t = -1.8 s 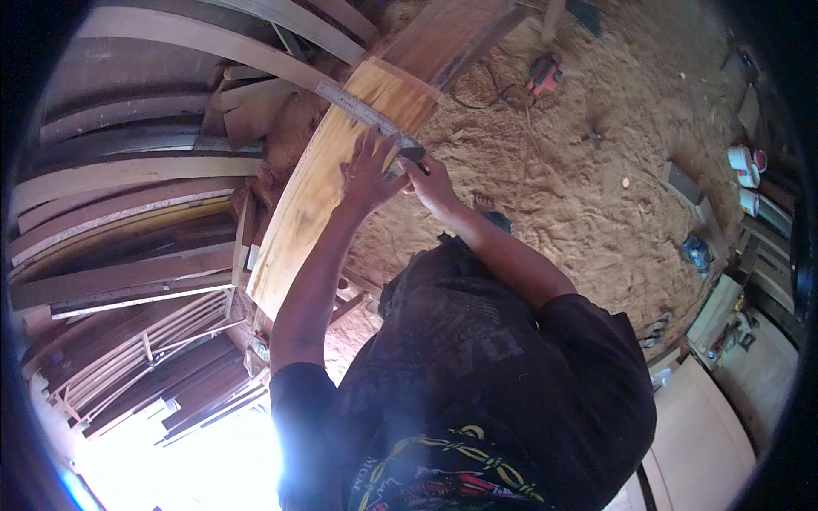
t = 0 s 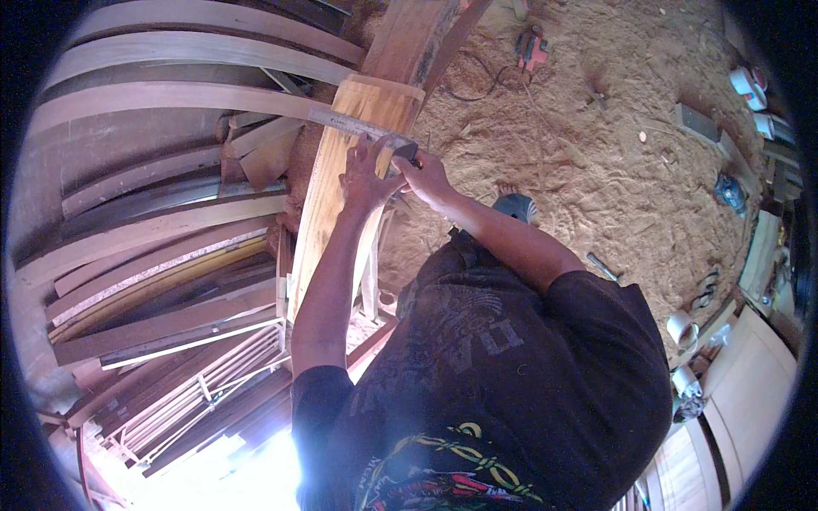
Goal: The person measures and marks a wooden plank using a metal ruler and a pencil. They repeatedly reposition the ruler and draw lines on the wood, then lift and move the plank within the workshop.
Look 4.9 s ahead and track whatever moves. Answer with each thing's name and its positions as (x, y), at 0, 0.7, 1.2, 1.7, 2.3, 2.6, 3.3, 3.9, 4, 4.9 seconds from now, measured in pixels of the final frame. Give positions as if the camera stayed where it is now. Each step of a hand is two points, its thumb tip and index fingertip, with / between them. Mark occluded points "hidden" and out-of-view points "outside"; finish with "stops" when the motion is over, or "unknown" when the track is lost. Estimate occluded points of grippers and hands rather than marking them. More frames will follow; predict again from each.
metal try square with red handle: (367, 130) (364, 126) (365, 125) (369, 125) (371, 124) (371, 123) (370, 125) (371, 128) (370, 127) (368, 263)
dark blue pencil: (415, 161) (415, 157) (416, 157) (427, 156) (363, 91) (351, 94) (346, 96) (437, 128) (469, 133) (455, 202)
left hand: (411, 181)/(387, 137) (410, 179)/(386, 133) (409, 178)/(387, 134) (414, 174)/(369, 127) (427, 172)/(381, 127) (430, 174)/(380, 126) (426, 175)/(378, 128) (420, 177)/(375, 132) (418, 175)/(377, 136) (408, 298)/(409, 289)
right hand: (395, 157)/(396, 163) (394, 153)/(395, 157) (397, 154)/(397, 157) (406, 154)/(407, 158) (353, 95)/(355, 91) (342, 101)/(340, 96) (335, 102)/(346, 98) (432, 138)/(426, 129) (467, 142)/(465, 137) (451, 209)/(451, 203)

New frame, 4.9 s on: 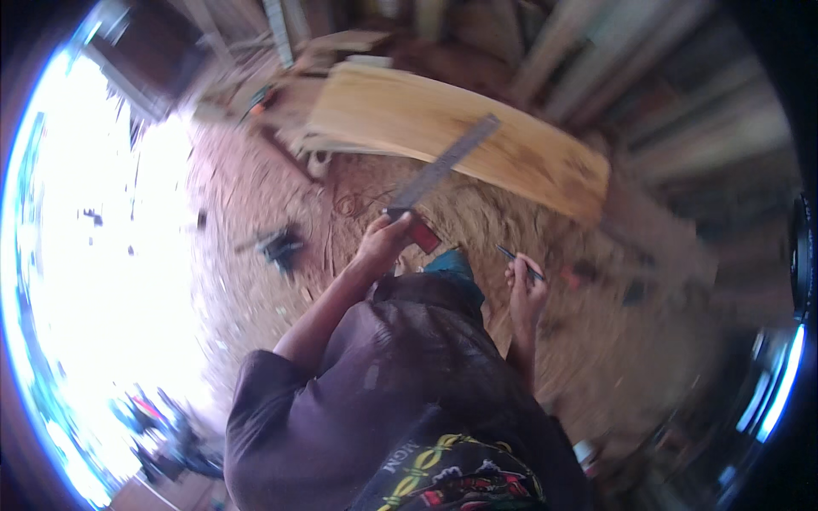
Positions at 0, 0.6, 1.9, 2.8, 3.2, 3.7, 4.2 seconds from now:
metal try square with red handle: (437, 170) (371, 125) (370, 107) (369, 108) (368, 108) (369, 108) (365, 116)
dark blue pencil: (521, 263) (474, 123) (412, 103) (415, 90) (392, 71) (365, 71) (345, 98)
left hand: (405, 219)/(411, 216) (367, 166)/(372, 163) (368, 135)/(373, 137) stops
right hand: (518, 262)/(516, 257) (470, 119)/(470, 122) (406, 99)/(410, 104) (410, 85)/(412, 90) (383, 67)/(378, 65) (361, 65)/(364, 71) (338, 103)/(346, 106)

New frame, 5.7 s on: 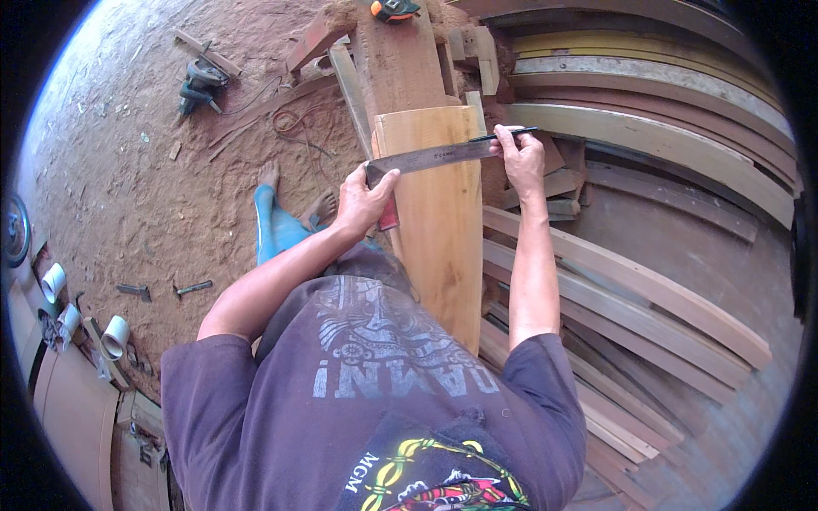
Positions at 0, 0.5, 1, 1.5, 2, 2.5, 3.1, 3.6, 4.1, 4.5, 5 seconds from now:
metal try square with red handle: (429, 157) (427, 158) (444, 152) (475, 243) (460, 377) (458, 368) (459, 369) (455, 369) (512, 299) (553, 189) (553, 193)
dark blue pencil: (504, 134) (501, 136) (391, 164) hidden hidden hidden hidden hidden hidden hidden hidden
yellowish wooden plank with dark smudge: (440, 224) (440, 224) (440, 224) (440, 224) (420, 245) (374, 240) (376, 260) (393, 258) (393, 217) (381, 179) (391, 153)
left hand: (395, 172)/(390, 175) (398, 171)/(392, 173) (396, 178)/(392, 177) (427, 233)/(413, 220) (392, 147)/(392, 88) (452, 91)/(465, 51) (455, 132)/(452, 114) (428, 141)/(448, 87) (295, 142)/(259, 97) (223, 235)/(239, 221) (254, 239)/(271, 216)
right hand: (499, 128)/(495, 135) (494, 131)/(498, 136) (374, 162)/(382, 154) (396, 252)/(422, 246) (441, 347)/(445, 361) (434, 348)/(441, 359) (435, 349)/(446, 362) (439, 356)/(439, 366) (506, 299)/(501, 299) (535, 201)/(535, 201) (521, 212)/(524, 204)

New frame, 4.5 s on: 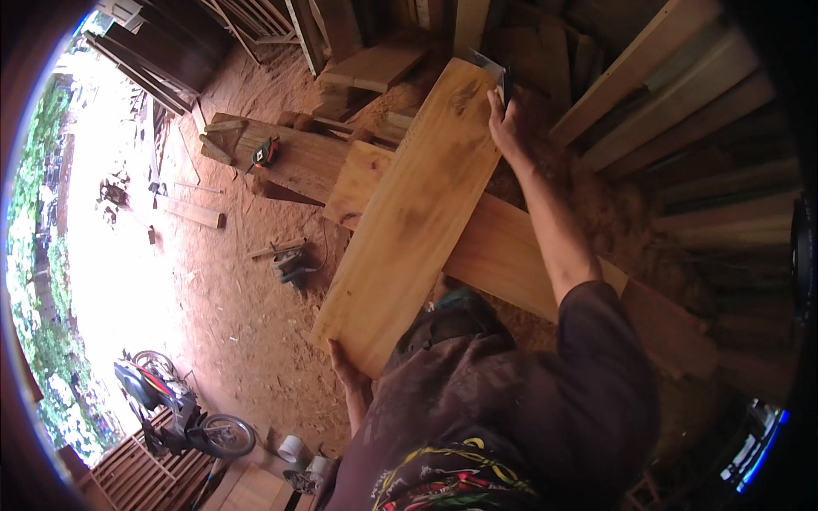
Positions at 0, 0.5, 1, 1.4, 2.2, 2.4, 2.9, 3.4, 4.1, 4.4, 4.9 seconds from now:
metal try square with red handle: (492, 69) (469, 79) (598, 198) (614, 226) (420, 211) (413, 213) (404, 194) (401, 188) (391, 193) (391, 192) (394, 199)
dark blue pencil: hidden hidden hidden hidden (430, 226) (449, 250) (481, 236) (457, 206) (411, 195) (389, 192) (360, 191)
yellowish wooden plank with dark smudge: (409, 217) (383, 200) (358, 146) (418, 106) stops
left hand: (329, 341)/(344, 325) (323, 331)/(336, 311) (281, 183)/(290, 174) (299, 153)/(311, 145) (430, 253)/(443, 256) (411, 253)/(427, 252) (402, 235)/(414, 234) (398, 222)/(413, 230) (388, 222)/(401, 222) stops
right hand: (494, 96)/(503, 93) (470, 126)/(472, 116) (584, 217)/(587, 205) (598, 242)/(597, 235) (424, 275)/(426, 243) (433, 282)/(436, 243) (462, 253)/(471, 227) (444, 227)/(444, 203) (399, 201)/(404, 185) (378, 195)/(384, 187) (352, 197)/(359, 197)

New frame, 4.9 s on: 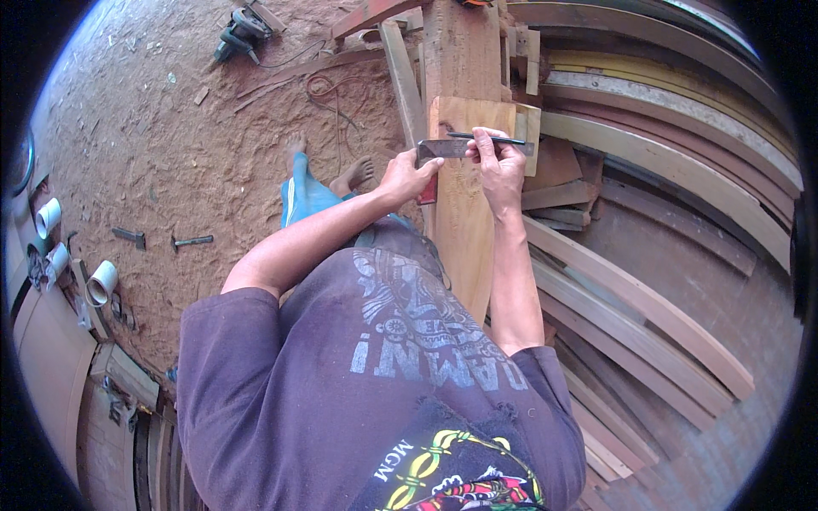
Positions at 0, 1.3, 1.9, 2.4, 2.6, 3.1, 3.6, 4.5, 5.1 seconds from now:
metal try square with red handle: (455, 148) (454, 154) (454, 149) (458, 148) (461, 148) (464, 149) (437, 150) (461, 246) (435, 330)
dark blue pencil: (487, 138) (487, 138) (489, 133) (509, 139) (528, 142) (542, 145) (454, 138) (432, 273) (385, 335)
left hand: (439, 160)/(431, 160) (439, 165)/(430, 162) (439, 159)/(430, 157) (437, 156)/(426, 165) (435, 155)/(425, 164) (434, 157)/(425, 165) (438, 160)/(428, 166) (414, 273)/(411, 259) (401, 313)/(420, 306)
right hand: (479, 132)/(474, 133) (481, 131)/(475, 137) (485, 125)/(477, 132) (505, 131)/(497, 135) (525, 135)/(518, 138) (538, 136)/(528, 143) (450, 135)/(457, 135) (396, 268)/(416, 271) (399, 331)/(398, 323)

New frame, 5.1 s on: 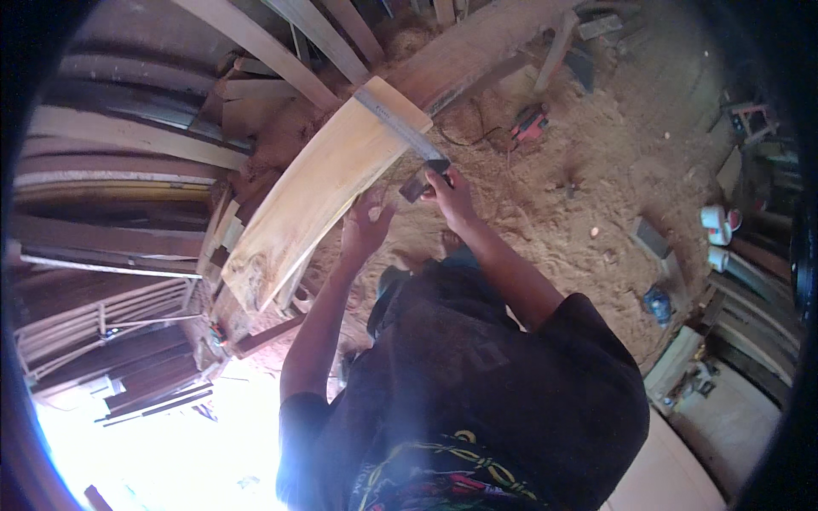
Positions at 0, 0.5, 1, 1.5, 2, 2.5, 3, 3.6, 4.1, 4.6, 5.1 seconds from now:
metal try square with red handle: (404, 130) (391, 111) (393, 109) (392, 110) (395, 108) (393, 108) (396, 109) (396, 111) (395, 109) (383, 117) (370, 131)
dark blue pencil: (447, 179) (421, 157) (423, 159) (422, 161) (458, 109) (392, 76) (458, 134) (377, 58) (457, 134) (424, 167) (408, 181)
left hand: (392, 206)/(377, 186) (405, 173)/(391, 128) (402, 167)/(404, 122) (406, 170)/(400, 122) (418, 173)/(410, 124) (425, 175)/(416, 128) (423, 177)/(416, 126) (422, 178)/(417, 126) (419, 177)/(413, 126) (407, 182)/(396, 129) (395, 191)/(384, 143)
right hand: (428, 172)/(428, 171) (408, 146)/(408, 146) (411, 145)/(409, 147) (410, 149)/(409, 152) (449, 105)/(447, 99) (382, 78)/(382, 78) (447, 135)/(452, 135) (369, 67)/(374, 67) (446, 132)/(447, 130) (402, 156)/(402, 172) (388, 169)/(387, 182)

